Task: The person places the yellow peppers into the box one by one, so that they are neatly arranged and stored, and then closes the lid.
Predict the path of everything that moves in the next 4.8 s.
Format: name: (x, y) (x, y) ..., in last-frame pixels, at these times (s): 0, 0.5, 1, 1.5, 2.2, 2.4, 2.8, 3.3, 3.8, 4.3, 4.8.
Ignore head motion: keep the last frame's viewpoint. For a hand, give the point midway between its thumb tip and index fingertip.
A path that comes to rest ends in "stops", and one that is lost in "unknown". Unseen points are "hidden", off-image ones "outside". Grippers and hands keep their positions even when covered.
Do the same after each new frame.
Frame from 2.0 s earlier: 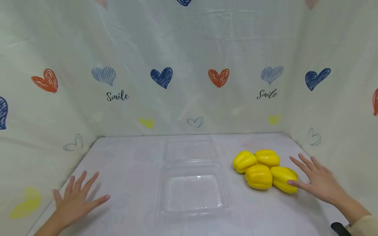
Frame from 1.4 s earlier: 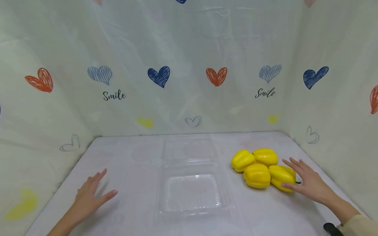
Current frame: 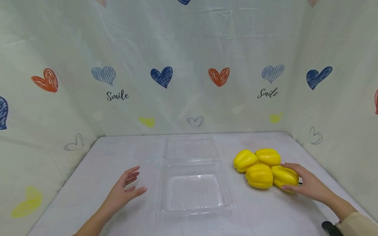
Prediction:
yellow bell pepper: (285, 178) (285, 179) (285, 178) (287, 176) (285, 167) (282, 165) (277, 162) (267, 160) (254, 157) (243, 157) (231, 159)
left hand: (140, 178) (152, 182) (159, 186) stops
right hand: (282, 177) (281, 179) (283, 178) (286, 176) (285, 167) (283, 166) (277, 163) (267, 161) (254, 159) (242, 158) (230, 160)

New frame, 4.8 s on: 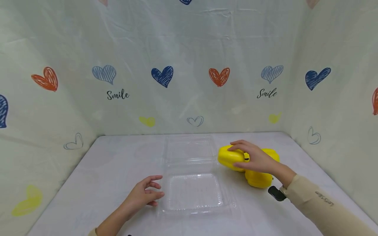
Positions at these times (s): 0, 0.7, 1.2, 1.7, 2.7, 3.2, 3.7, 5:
yellow bell pepper: (231, 158) (216, 160) (207, 161) (197, 163) (182, 171) (180, 175) stops
right hand: (230, 159) (214, 162) (205, 164) (196, 166) (180, 174) (177, 179) (177, 183) (189, 173)

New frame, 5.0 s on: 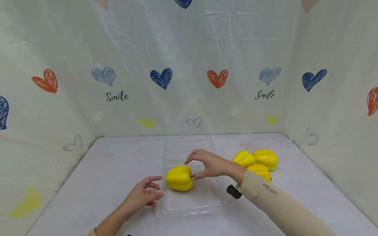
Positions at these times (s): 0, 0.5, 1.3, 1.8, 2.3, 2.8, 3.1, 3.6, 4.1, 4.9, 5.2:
yellow bell pepper: (259, 172) (259, 172) (259, 172) (259, 172) (259, 172) (259, 172) (259, 172) (259, 172) (255, 179) (254, 177) (252, 176)
right hand: (187, 174) (197, 172) (208, 170) (218, 170) (230, 171) (241, 172) (245, 174) (251, 177) (253, 181) (251, 180) (249, 178)

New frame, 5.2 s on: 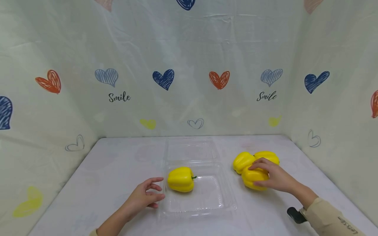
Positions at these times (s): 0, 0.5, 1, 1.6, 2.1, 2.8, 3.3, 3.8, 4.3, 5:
yellow bell pepper: (255, 178) (251, 173) (243, 170) (231, 168) (221, 169) (212, 170) (209, 174) stops
right hand: (251, 179) (246, 174) (239, 171) (226, 169) (216, 170) (206, 173) (204, 176) (203, 180) (208, 177) (219, 173)

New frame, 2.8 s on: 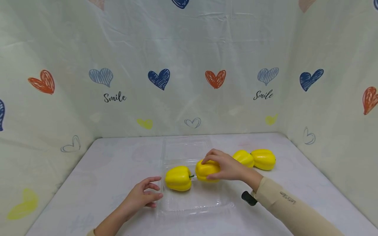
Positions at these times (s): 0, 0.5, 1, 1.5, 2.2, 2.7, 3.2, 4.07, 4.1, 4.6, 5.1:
yellow bell pepper: (208, 170) (206, 173) (205, 176) stops
yellow bell pepper: (243, 159) (243, 159) (243, 159) (243, 159) (243, 159) (243, 159) (243, 159) (241, 163) (241, 163) (241, 169) (240, 172)
right hand: (203, 173) (200, 176) (199, 180) (204, 177) (216, 173) (225, 170) (234, 167) (241, 165) (241, 165) (241, 169) (240, 172)

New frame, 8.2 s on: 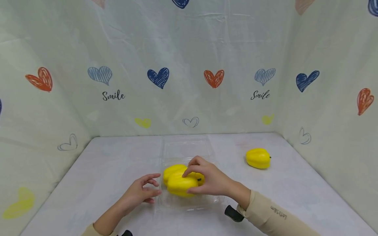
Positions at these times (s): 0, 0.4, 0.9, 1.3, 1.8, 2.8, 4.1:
yellow bell pepper: (182, 185) (177, 191) (176, 193) (175, 197) stops
right hand: (183, 188) (177, 195) (177, 197) (176, 203) (177, 201) (197, 188) (226, 175)

